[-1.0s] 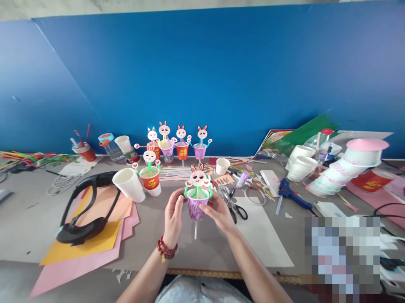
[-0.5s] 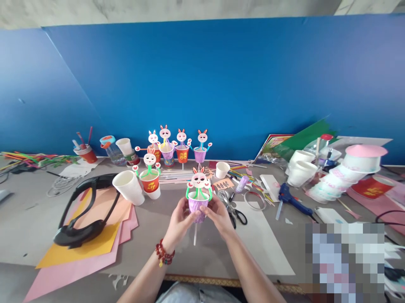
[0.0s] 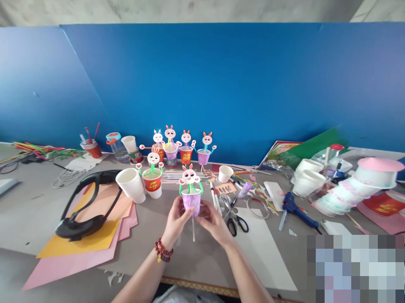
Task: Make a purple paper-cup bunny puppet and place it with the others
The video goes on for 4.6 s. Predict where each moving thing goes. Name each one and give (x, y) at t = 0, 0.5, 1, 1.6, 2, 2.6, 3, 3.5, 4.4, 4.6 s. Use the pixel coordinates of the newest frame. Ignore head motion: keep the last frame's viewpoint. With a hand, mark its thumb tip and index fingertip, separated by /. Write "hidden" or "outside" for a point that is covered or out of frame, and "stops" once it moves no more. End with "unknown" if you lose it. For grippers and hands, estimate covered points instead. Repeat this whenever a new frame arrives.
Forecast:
purple paper-cup bunny puppet with green arms: (191, 199) (190, 197) (197, 196) (208, 174) (210, 125) (201, 135) (195, 143) stops
left hand: (193, 206)/(189, 197) (191, 206)/(187, 196) (198, 212)/(195, 202) (192, 207)/(191, 200) (196, 210)/(197, 207) (199, 212)/(201, 211) (200, 212)/(201, 213) stops
right hand: (197, 217)/(197, 202) (193, 223)/(192, 224) (196, 215)/(192, 214) (205, 189)/(204, 191) (208, 141)/(207, 142) (205, 148)/(205, 151) (206, 150)/(205, 153) (198, 148)/(204, 140) (195, 149)/(203, 136) (207, 143)/(211, 138)

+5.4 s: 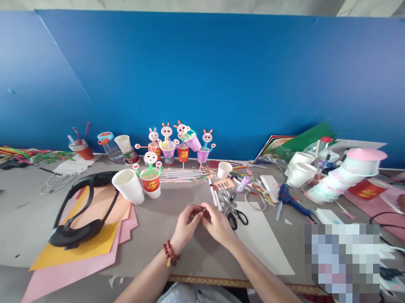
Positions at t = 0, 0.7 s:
right hand: (203, 215)/(199, 211) (198, 226)/(193, 223)

